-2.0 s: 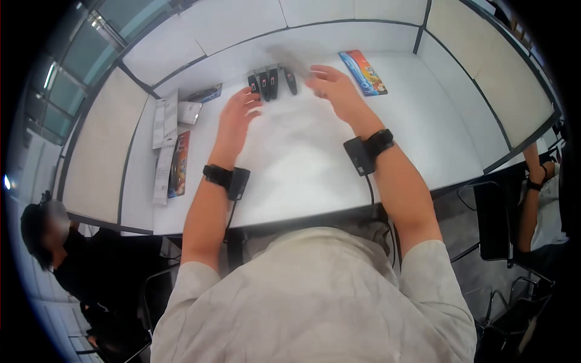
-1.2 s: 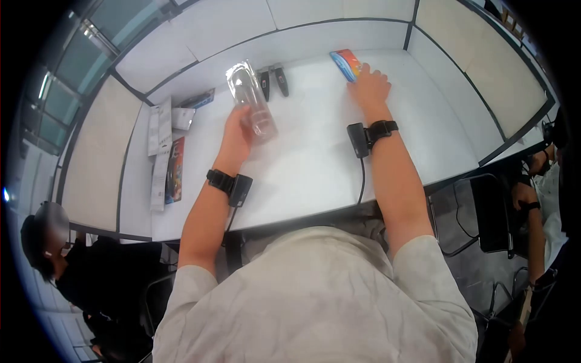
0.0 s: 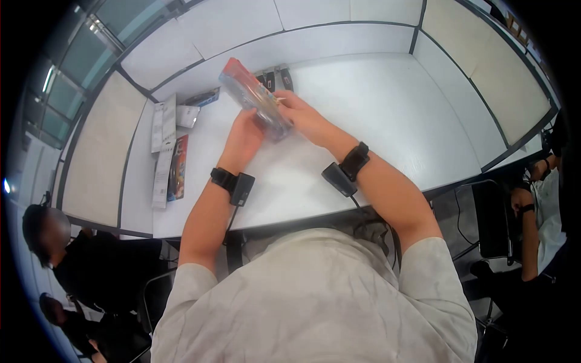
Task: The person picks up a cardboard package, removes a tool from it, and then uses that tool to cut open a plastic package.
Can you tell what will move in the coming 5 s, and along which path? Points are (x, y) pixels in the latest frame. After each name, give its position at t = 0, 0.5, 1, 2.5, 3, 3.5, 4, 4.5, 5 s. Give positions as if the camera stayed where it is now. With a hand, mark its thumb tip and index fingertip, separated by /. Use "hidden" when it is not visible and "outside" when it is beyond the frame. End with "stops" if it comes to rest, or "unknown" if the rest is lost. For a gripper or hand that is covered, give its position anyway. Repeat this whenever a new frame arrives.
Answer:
clear plastic blister shell: (253, 103) (125, 119) (96, 264) hidden hidden hidden hidden hidden hidden
blue and orange backing card: (256, 91) (123, 113) (98, 258) hidden hidden hidden hidden hidden hidden
bunch of black-handled metal grippers: (273, 80) (273, 80) (273, 80) (281, 76) (274, 77) (263, 79) (260, 80) (246, 100) (249, 107)
left hand: (253, 107)/(263, 99) (118, 133)/(127, 107) (97, 266)/(89, 264) (298, 80)/(263, 77) (275, 87)/(261, 84) (251, 91)/(238, 78) (265, 88)/(266, 84) (263, 104)/(259, 85) (265, 115)/(262, 101)
right hand: (278, 106)/(272, 98) (298, 90)/(296, 86) (292, 100)/(291, 90) (322, 85)/(321, 75) (319, 85)/(318, 76) (319, 85)/(316, 78) (323, 84)/(321, 77) (321, 87)/(319, 78) (319, 88)/(317, 80)

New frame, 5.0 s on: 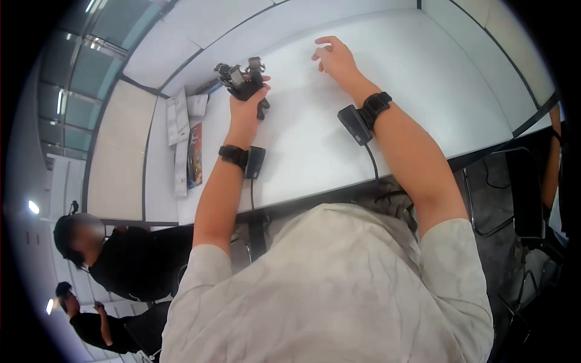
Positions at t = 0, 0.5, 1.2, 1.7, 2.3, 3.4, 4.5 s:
bunch of black-handled metal grippers: (243, 85) (227, 92) (227, 96) (231, 96) (253, 90) (155, 234) hidden
left hand: (266, 90)/(261, 77) (248, 93)/(234, 78) (240, 98)/(235, 79) (244, 101)/(241, 78) (271, 97)/(270, 95) (152, 224)/(148, 219) (153, 212)/(151, 207)

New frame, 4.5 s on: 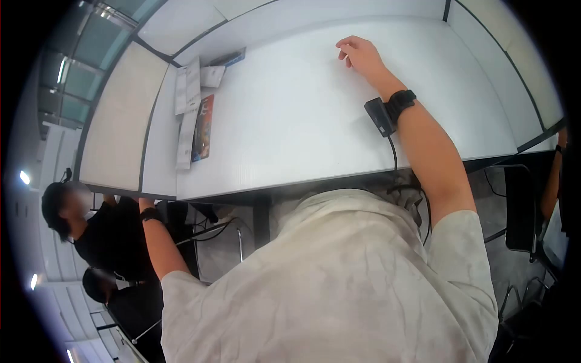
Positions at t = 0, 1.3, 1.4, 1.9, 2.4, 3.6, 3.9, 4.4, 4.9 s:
blister package with white-backed colorful card: (187, 138) (189, 128) (188, 126) (212, 48) (336, 36) (327, 30) (333, 47) (330, 49) (334, 53)
left hand: (149, 185)/(146, 180) (198, 148)/(180, 129) (199, 151)/(179, 133) (223, 87)/(197, 55) (335, 46)/(331, 41) (327, 46)/(321, 30) (331, 52)/(335, 39) (327, 48)/(339, 40) (328, 44)/(342, 46)
right hand: (344, 49)/(337, 47) (335, 48)/(331, 50) (335, 51)/(331, 55) (338, 46)/(338, 56) (349, 36)/(345, 40) (348, 42)/(351, 50) (364, 25)/(361, 36) (354, 35)/(354, 37) (353, 38)/(354, 41)

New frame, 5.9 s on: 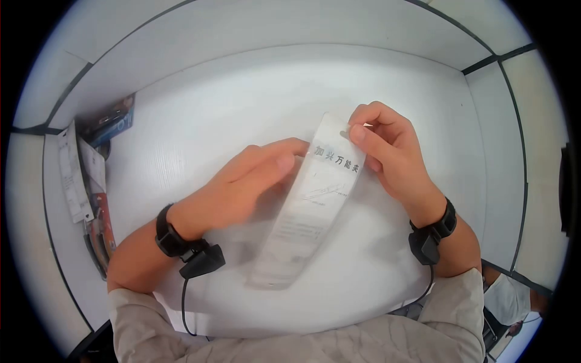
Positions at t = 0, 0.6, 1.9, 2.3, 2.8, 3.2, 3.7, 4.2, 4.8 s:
blister package with white-backed colorful card: (310, 202) (316, 207) (317, 177) (314, 168) (313, 158) (309, 147) (278, 137) (269, 135) (295, 131)
black-handled metal gripper: hidden (291, 220) (308, 201) (305, 192) (302, 185) (295, 174) (269, 163) (265, 160) (285, 156)
left hand: (302, 160)/(321, 151) (310, 208)/(323, 147) (303, 162)/(293, 178) (296, 155)/(293, 166) (292, 147)/(294, 158) (282, 136)/(290, 147) (263, 130)/(275, 124) (261, 126)/(269, 111) (263, 116)/(277, 103)
right hand: (354, 131)/(353, 133) (399, 100)/(360, 114) (377, 110)/(356, 97) (370, 107)/(343, 101) (364, 113)/(341, 129) (365, 115)/(343, 133) (322, 198)/(308, 185) (317, 215)/(300, 173) (332, 193)/(308, 162)

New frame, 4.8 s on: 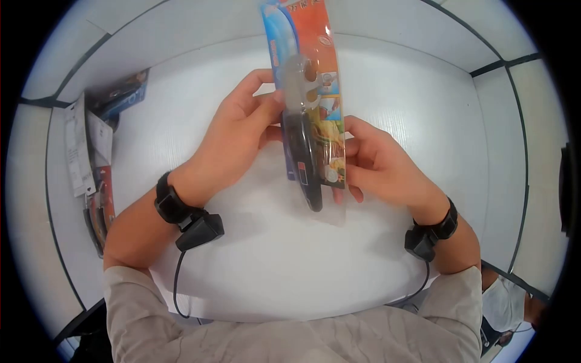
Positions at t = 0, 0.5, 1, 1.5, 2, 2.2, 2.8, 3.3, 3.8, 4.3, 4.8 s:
blister package with white-backed colorful card: (310, 108) (301, 110) (308, 115) (318, 117) (302, 109) (303, 109) (271, 103) (298, 99) (289, 110) (270, 115) (258, 127)
black-handled metal gripper: (299, 132) (290, 130) (295, 137) (305, 142) (294, 133) (295, 133) (294, 178) (319, 155) (310, 185) (306, 193) (304, 188)
left hand: (281, 91)/(293, 82) (271, 90)/(285, 80) (279, 94)/(291, 88) (289, 102)/(300, 93) (276, 95)/(292, 81) (277, 98)/(291, 80) (261, 77)/(290, 73) (258, 72)/(298, 74) (260, 79)/(294, 80) (266, 87)/(293, 80) (268, 101)/(298, 88)
right hand: (342, 170)/(320, 140) (327, 185)/(318, 154) (324, 190)/(336, 170) (325, 186)/(343, 172) (324, 190)/(325, 161) (323, 198)/(327, 164) (344, 220)/(319, 192) (337, 214)/(330, 189) (346, 228)/(338, 204) (349, 230)/(338, 205) (348, 214)/(336, 195)

